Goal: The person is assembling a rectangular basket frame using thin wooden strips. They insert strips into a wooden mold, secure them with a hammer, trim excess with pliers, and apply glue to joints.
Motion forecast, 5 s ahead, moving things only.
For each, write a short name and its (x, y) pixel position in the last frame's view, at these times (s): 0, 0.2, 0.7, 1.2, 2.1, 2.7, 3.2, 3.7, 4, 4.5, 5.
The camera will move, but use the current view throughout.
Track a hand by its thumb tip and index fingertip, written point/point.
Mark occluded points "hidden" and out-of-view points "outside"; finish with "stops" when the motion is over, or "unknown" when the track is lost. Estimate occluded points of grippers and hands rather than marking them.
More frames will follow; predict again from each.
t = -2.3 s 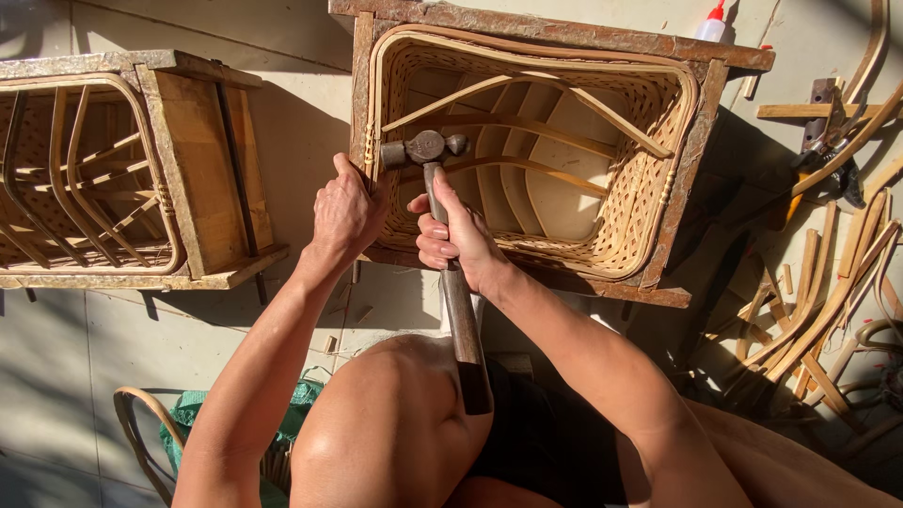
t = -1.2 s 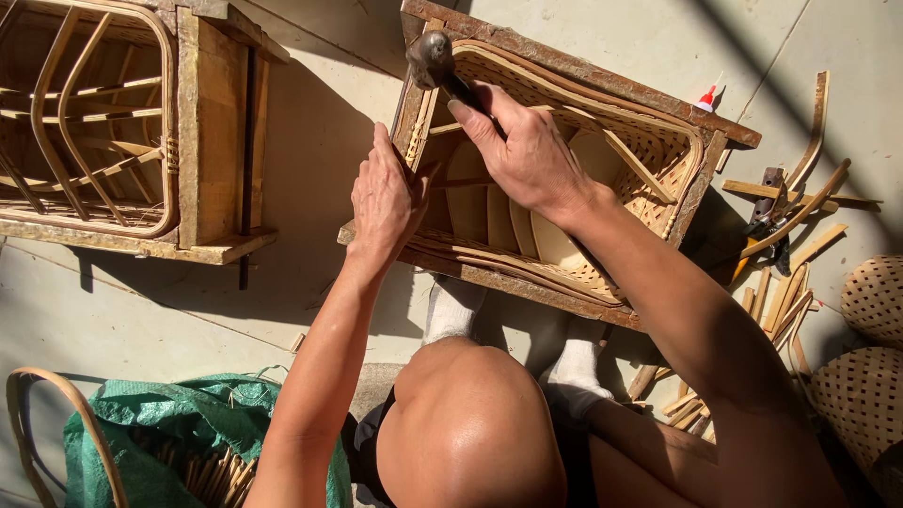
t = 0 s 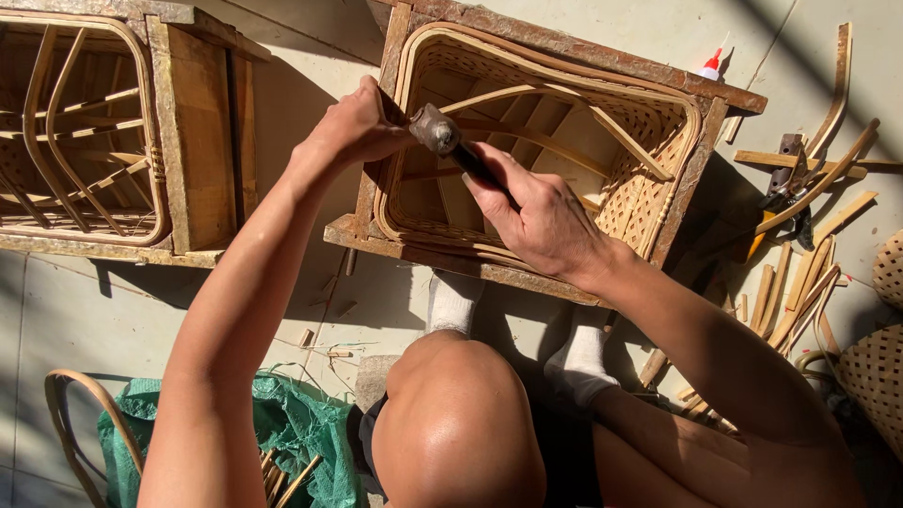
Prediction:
ball-peen hammer: (487, 176) (402, 259) (396, 216) (497, 250) (724, 289) (666, 322) (659, 364) (635, 336) (633, 313) (720, 383) (715, 377)
wooden mold with woven basket: (536, 152) (543, 157) (543, 158) (540, 153) (503, 147) (522, 144) (521, 145) (506, 155) (510, 153) (514, 143) (509, 142)
left hand: (424, 137)/(372, 109) (419, 136)/(386, 127) (409, 139)/(383, 143) (397, 169)/(368, 169) (538, 283)/(552, 233) (552, 256)/(554, 251) (577, 277)/(572, 265) (575, 278)/(565, 269) (573, 280)/(572, 259) (544, 286)/(567, 257) (547, 284)/(556, 258)
right hand: (478, 187)/(468, 150) (425, 279)/(412, 234) (419, 230)/(421, 224) (511, 183)/(469, 200) (739, 278)/(726, 256) (677, 328)/(674, 322) (663, 370)/(673, 355) (646, 348)/(657, 320) (653, 340)/(658, 315) (721, 495)/(716, 461) outside/(740, 486)

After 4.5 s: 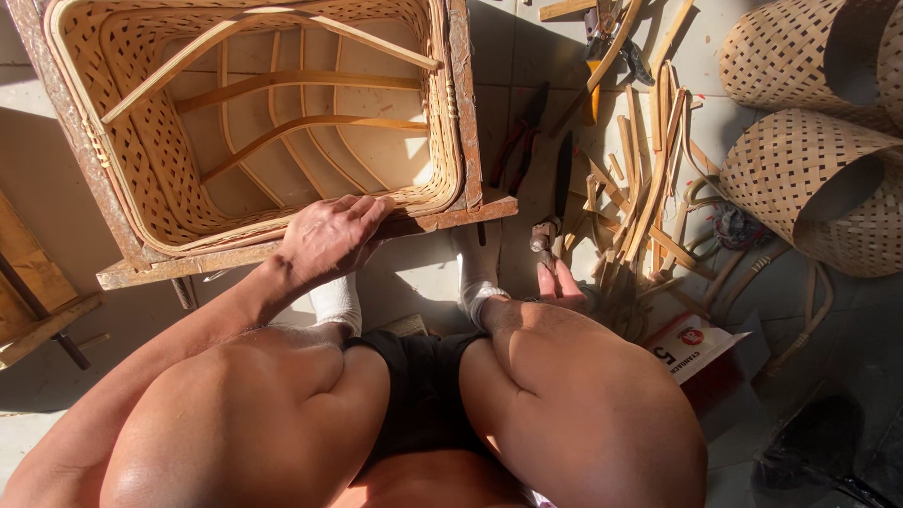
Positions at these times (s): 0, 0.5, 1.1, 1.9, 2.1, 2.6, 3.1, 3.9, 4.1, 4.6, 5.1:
ball-peen hammer: (547, 260) (530, 256) (525, 270) stops
red-handled pliers: (521, 138) (521, 138) (528, 132) (546, 141) (465, 90) (381, 91) (538, 102) (506, 169) stops
curved bamboo strip: (615, 45) (615, 45) (615, 45) (615, 45) (615, 45) (615, 45) (615, 45) (615, 45) (632, 37) outside (237, 80)
wooden mold with woven basket: (265, 116) (264, 117) (262, 110) (257, 106) (249, 108) (246, 109) (251, 106) (258, 125) (249, 89) (259, 123) (237, 121)
left hand: (378, 242)/(385, 204) (382, 239)/(379, 210) (393, 9)/outside (376, 0)/outside (377, 1)/outside (374, 6)/outside (352, 20)/outside (322, 34)/outside (271, 13)/outside (130, 190)/(85, 172) (90, 189)/(41, 165)
right hand: (499, 376)/(485, 344) (489, 389)/(486, 360) (511, 177)/(549, 146) (535, 169)/(530, 176) (465, 150)/(443, 128) (364, 101)/(360, 81) (510, 155)/(510, 155) outside outside outside (3, 75)/outside

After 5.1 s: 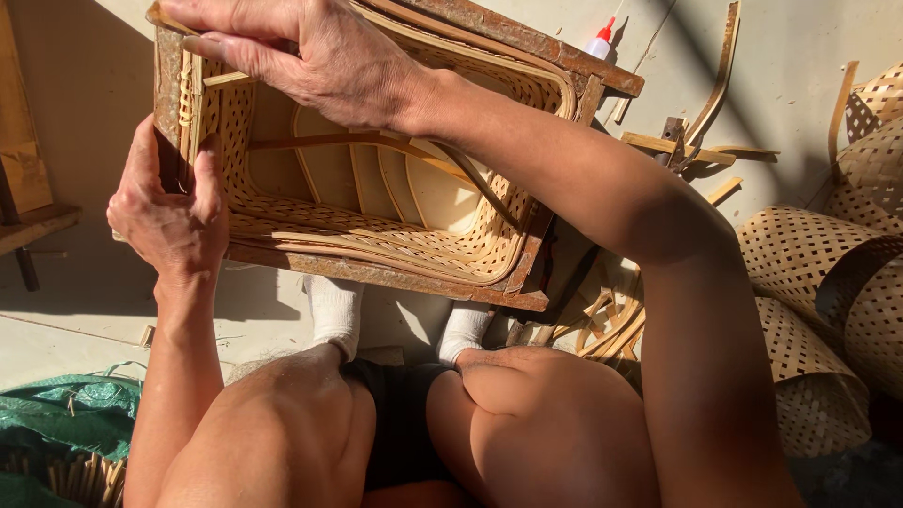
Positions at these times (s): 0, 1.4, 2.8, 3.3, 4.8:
ball-peen hammer: (527, 341) (527, 341) (527, 341) (571, 373) (591, 319)
curved bamboo strip: (416, 130) (391, 142) (434, 138) (417, 128) (401, 128)
wooden mold with woven basket: (374, 141) (389, 144) (408, 147) stops
left hand: (204, 158)/(169, 119) (210, 152)/(142, 102) (544, 260)/(533, 253) (534, 248)/(535, 230) (458, 231)/(460, 218)
right hand: (216, 56)/(173, 12) (307, 132)/(304, 85) (587, 324)/(589, 322) outside/(566, 487) (606, 318)/(596, 319)

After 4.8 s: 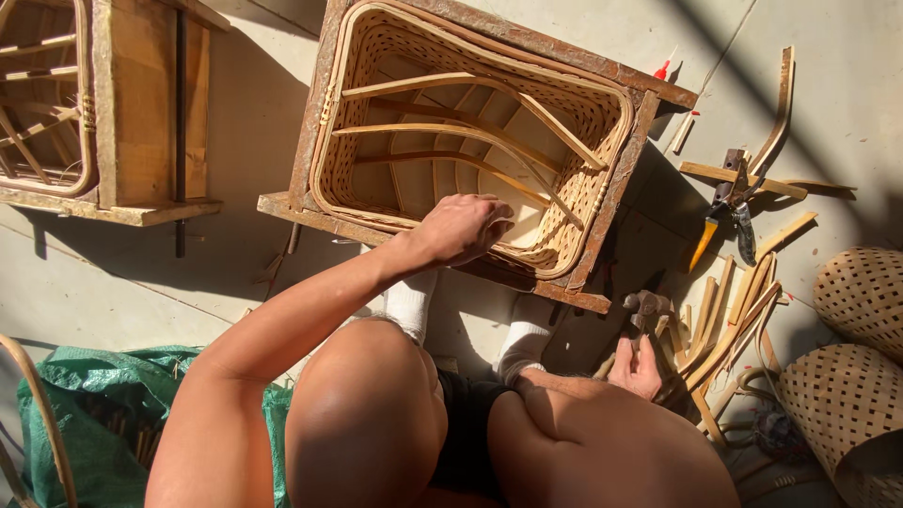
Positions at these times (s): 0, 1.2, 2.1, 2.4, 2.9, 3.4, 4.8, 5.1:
ball-peen hammer: (638, 336) (588, 348) (558, 371) stops
curved bamboo strip with dark patch: hidden hidden hidden hidden (762, 327) (758, 331) (416, 125) (416, 136)
wooden mold with woven basket: (466, 141) (466, 141) (440, 136) (452, 145) (468, 153) (471, 154) (432, 165) (441, 160)
left hand: (503, 224)/(505, 215) (342, 215)/(343, 244) (472, 280)/(484, 230) (467, 287)/(487, 228) (469, 280)/(480, 231) (468, 284)/(480, 229) (299, 163)/(273, 130) (297, 158)/(268, 130)
right hand: (651, 327)/(641, 330) (539, 411)/(544, 416) (644, 324)/(644, 317) (668, 291)/(673, 282) (700, 308)/(715, 303) (720, 296)/(727, 296) (312, 111)/(297, 87) (319, 124)/(304, 106)

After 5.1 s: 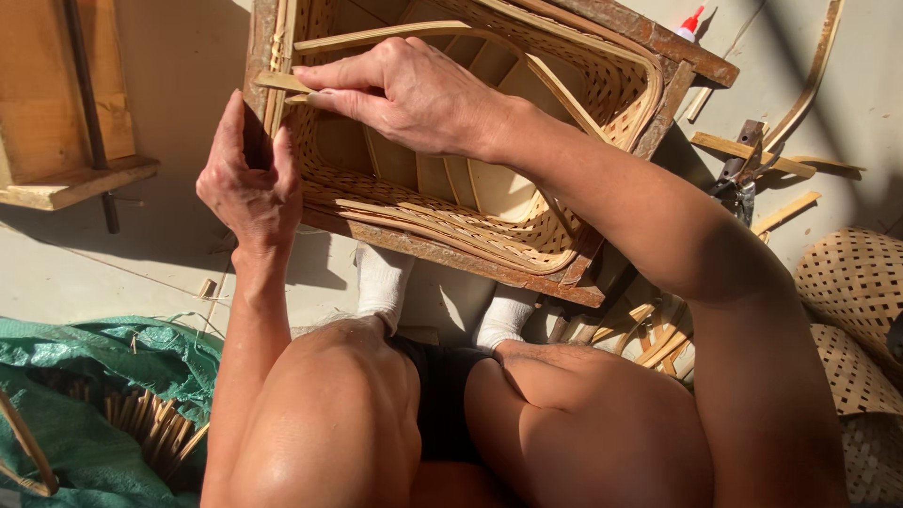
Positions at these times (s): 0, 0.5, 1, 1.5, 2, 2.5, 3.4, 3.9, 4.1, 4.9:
ball-peen hammer: (562, 335) (562, 335) (562, 335) (562, 335) (562, 335) (562, 335) (570, 341) (585, 331) (562, 292) outside
curved bamboo strip with dark patch: (451, 124) (426, 136) (427, 134) (454, 106) (475, 113) stops
wooden mold with woven basket: (459, 124) (473, 112) (481, 112) (487, 105) (475, 121) (446, 104) (470, 106) (450, 109) (469, 120) (462, 119)
left hand: (283, 131)/(240, 94) (281, 131)/(278, 104) (285, 136)/(289, 108) (311, 117)/(239, 49) (598, 76)/outside (586, 70)/outside (581, 59)/outside (597, 62)/outside (597, 88)/outside outside
right hand: (321, 105)/(296, 76) (320, 135)/(309, 113) (334, 137)/(323, 114) (387, 119)/(412, 81) (634, 229)/(647, 207) (589, 320)/(611, 316) (583, 334)/(595, 338) (583, 331)/(597, 325) (605, 294)/(611, 289) outside

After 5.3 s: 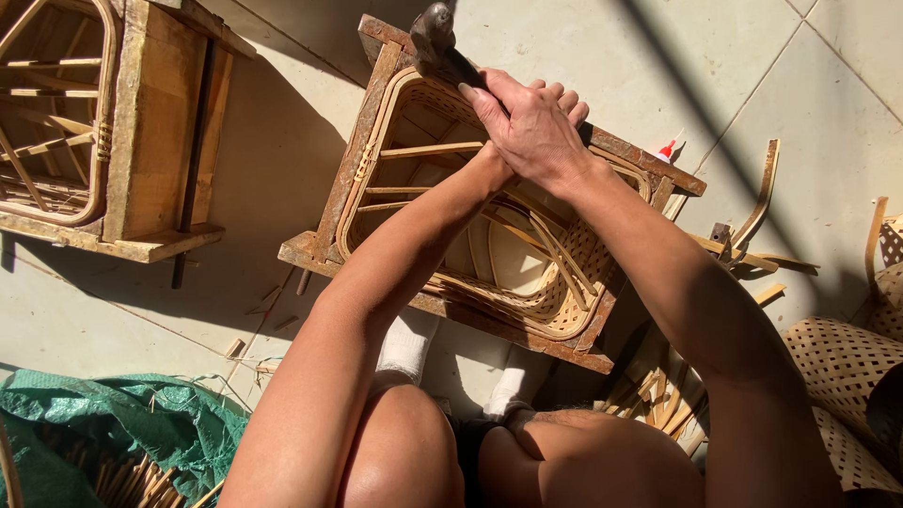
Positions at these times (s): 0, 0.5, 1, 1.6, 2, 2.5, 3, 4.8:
ball-peen hammer: (477, 85) outside (644, 434) (680, 429) (753, 434) (724, 452) stops
dark-bladed knife: (623, 374) (623, 374) (623, 374) (623, 374) (623, 374) (622, 378) (705, 328) (716, 373)
wooden mold with woven basket: (491, 200) (471, 209) (482, 212) (474, 200) (497, 205) (492, 210) (488, 205) (506, 215)
left hand: (552, 145)/(553, 130) (557, 136)/(554, 130) (535, 164)/(506, 104) (506, 153)/(506, 91) (507, 154)/(532, 103) (515, 152)/(529, 126) (542, 156)/(534, 126) (527, 210)/(542, 155)
right hand: (472, 96)/(471, 82) (785, 345)/(767, 335) (610, 404)/(618, 400) (609, 405)/(620, 400) (653, 397)/(662, 396) (608, 374)/(632, 375) (699, 349)/(719, 327) (708, 385)/(716, 355)

